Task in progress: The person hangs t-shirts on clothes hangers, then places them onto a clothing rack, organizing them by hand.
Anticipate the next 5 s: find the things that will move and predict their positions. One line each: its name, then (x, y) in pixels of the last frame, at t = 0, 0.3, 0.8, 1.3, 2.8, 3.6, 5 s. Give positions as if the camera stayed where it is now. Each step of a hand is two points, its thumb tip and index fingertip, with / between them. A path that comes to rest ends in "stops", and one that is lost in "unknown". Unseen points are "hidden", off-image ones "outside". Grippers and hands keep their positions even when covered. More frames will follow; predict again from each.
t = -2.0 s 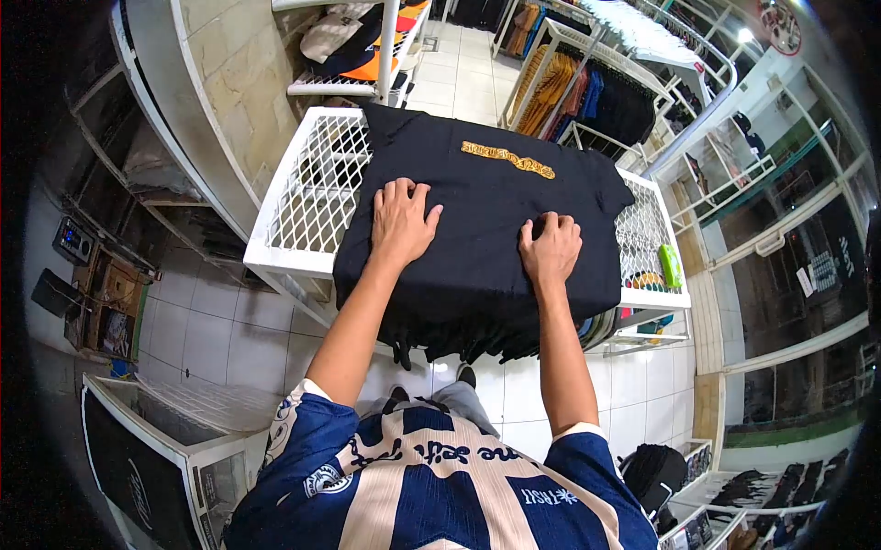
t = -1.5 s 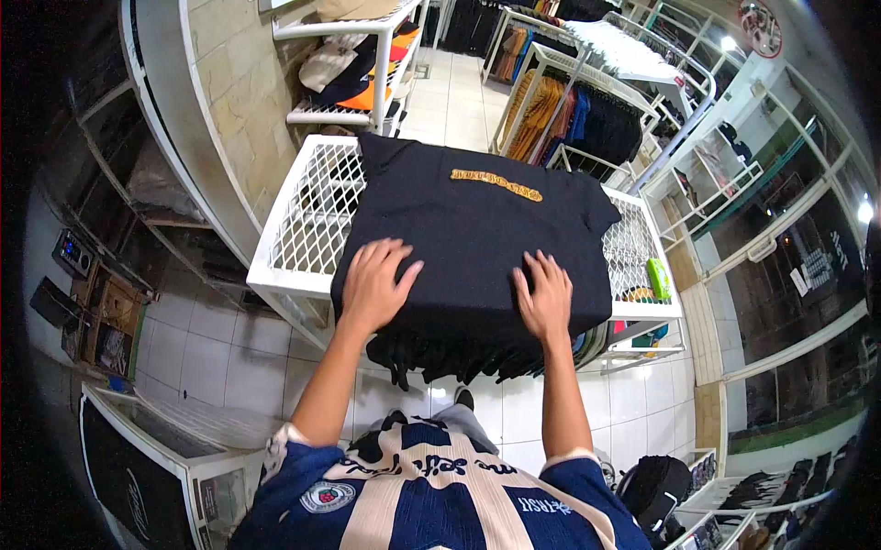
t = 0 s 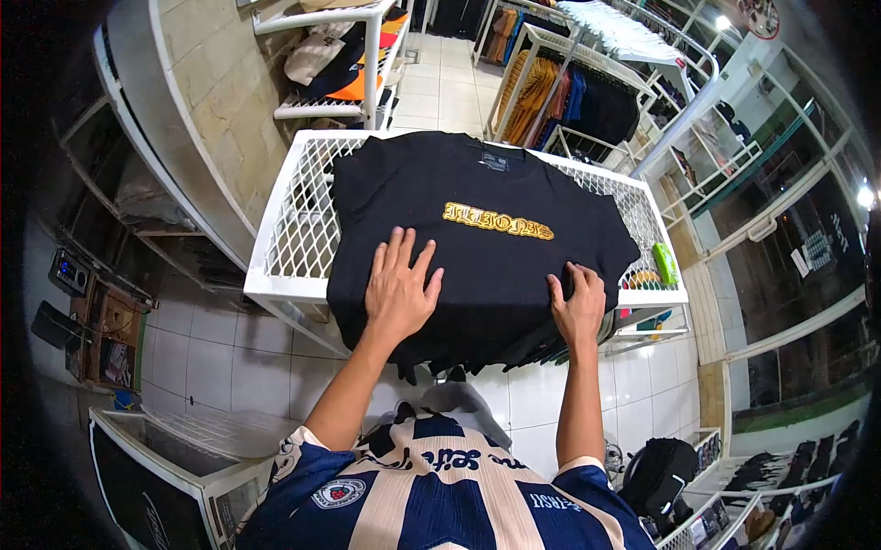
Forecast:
black t-shirt with gold lettering: (475, 247) (476, 236) (469, 213) (477, 192) (608, 398) (634, 474) (667, 394)
white hanger with red label: hidden hidden (477, 138) (510, 106) (601, 342) (666, 402) (676, 341)
left hand: (440, 273)/(431, 248) (435, 275)/(427, 232) (421, 238)/(418, 220) (422, 235)/(418, 220) (579, 390)/(561, 392) (667, 427)/(629, 436) (688, 342)/(670, 331)
right hand: (554, 278)/(573, 266) (548, 277)/(560, 242) (484, 156)/(487, 154) (528, 55)/(528, 50) (583, 394)/(574, 380) (656, 402)/(644, 399) (684, 281)/(685, 266)

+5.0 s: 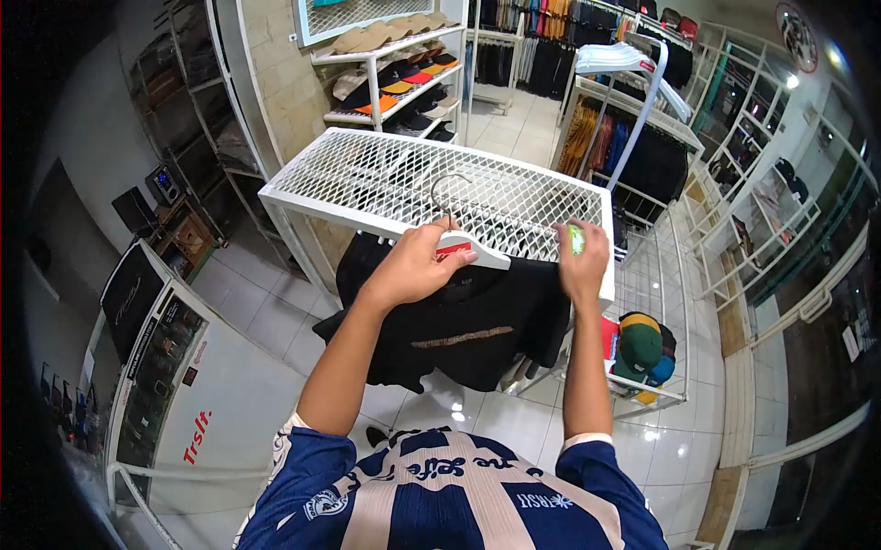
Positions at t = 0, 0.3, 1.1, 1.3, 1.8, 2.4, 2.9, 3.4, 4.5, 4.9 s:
black t-shirt with gold lettering: (454, 327) (429, 326) (324, 397) (294, 399) (247, 393) (215, 386) (175, 379) (195, 353) (286, 367) (315, 363)
white hanger with red label: (458, 250) (429, 236) (279, 328) (240, 352) (211, 369) (213, 345) (207, 359) (158, 338) (249, 344) (259, 309)
green clothes brush: (575, 241) (574, 228) (371, 302) (404, 255) (357, 260) (249, 293) (238, 306) (236, 396) (331, 264) (327, 311)
left hand: (474, 256)/(457, 241) (445, 238)/(426, 228) (277, 312)/(282, 332) (243, 332)/(250, 352) (222, 359)/(216, 362) (213, 360)/(210, 325) (207, 371)/(203, 340) (162, 332)/(163, 332) (266, 344)/(255, 339) (259, 315)/(241, 321)
right hand: (554, 236)/(570, 227) (564, 237)/(585, 220) (362, 309)/(377, 269) (377, 268)/(401, 239) (329, 276)/(339, 245) (231, 298)/(225, 265) (220, 315)/(212, 288) (236, 391)/(216, 368) (325, 277)/(312, 250) (328, 339)/(307, 307)

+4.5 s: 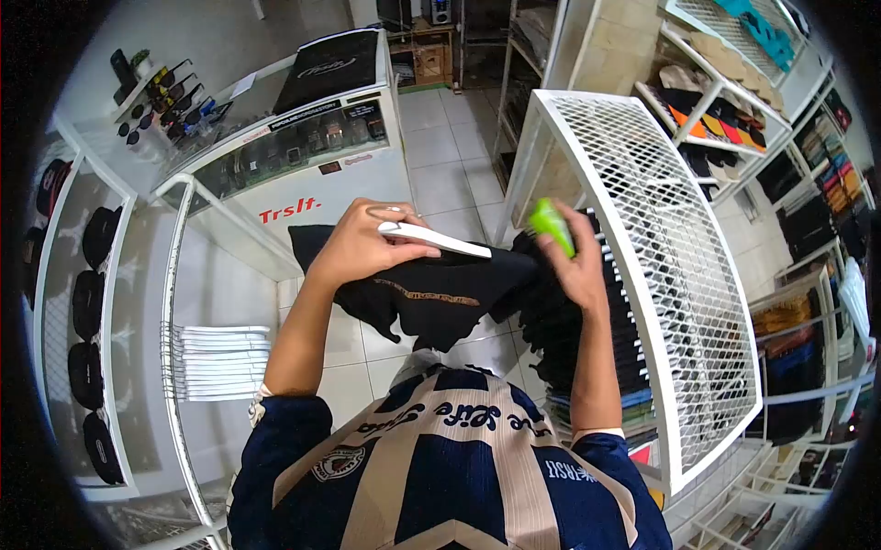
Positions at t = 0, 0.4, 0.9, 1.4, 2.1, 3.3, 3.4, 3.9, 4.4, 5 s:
black t-shirt with gold lettering: (427, 291) (451, 298) (401, 272) (402, 258) (450, 266) (492, 208) (495, 206) (509, 315) (483, 277) (487, 212)
white hanger with red label: (413, 235) (453, 203) (375, 179) (337, 212) (413, 201) (481, 220) (485, 220) (535, 257) (505, 233) (533, 172)
green clothes brush: (552, 228) (511, 262) (478, 248) (531, 188) (567, 215) (554, 298) (549, 301) (697, 398) stops
left hand: (430, 253)/(424, 236) (447, 210)/(424, 194) (380, 180)/(371, 189) (328, 201)/(347, 238) (420, 203)/(416, 208) (470, 203)/(496, 210) (474, 206)/(502, 212) (525, 270)/(532, 250) (501, 231)/(509, 227) (511, 191)/(511, 191)
right hand: (542, 245)/(554, 208) (488, 297)/(498, 249) (463, 267)/(481, 226) (503, 196)/(549, 171) (547, 223)/(591, 200) (541, 304)/(583, 305) (528, 308)/(571, 304) (692, 394)/(712, 410) (493, 312)/(517, 294) (493, 207)/(511, 199)

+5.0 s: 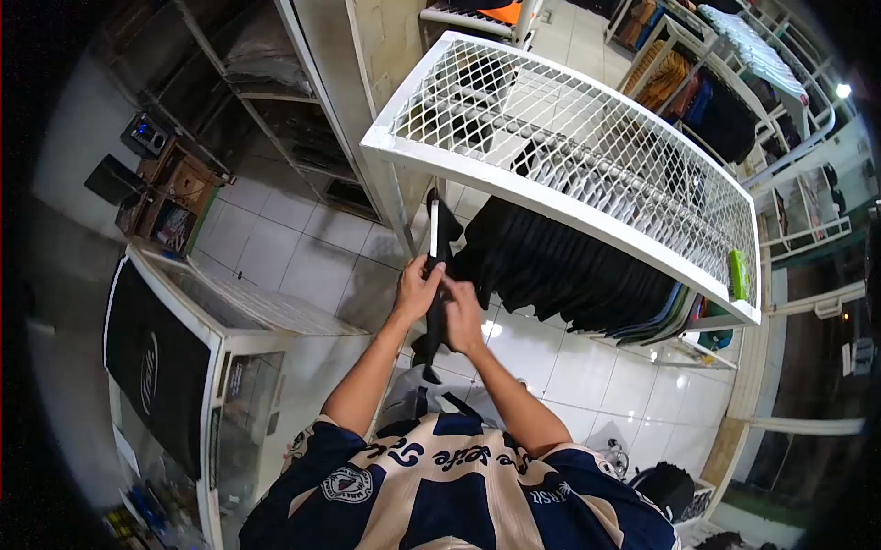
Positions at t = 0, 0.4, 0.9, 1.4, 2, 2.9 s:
black t-shirt with gold lettering: (438, 302) (445, 252) (472, 255) (483, 259) (494, 253) hidden
white hanger with red label: (435, 223) (471, 190) (513, 165) (531, 176) hidden hidden
left hand: (444, 267)/(438, 263) (462, 231)/(457, 215) (495, 202)/(490, 197) (504, 235)/(503, 222) (498, 305)/(481, 284) (681, 402)/(676, 390)
right hand: (449, 301)/(452, 274) (495, 257)/(507, 226) (499, 264)/(517, 228) (506, 266)/(516, 234) (539, 344)/(559, 327) (692, 435)/(695, 429)

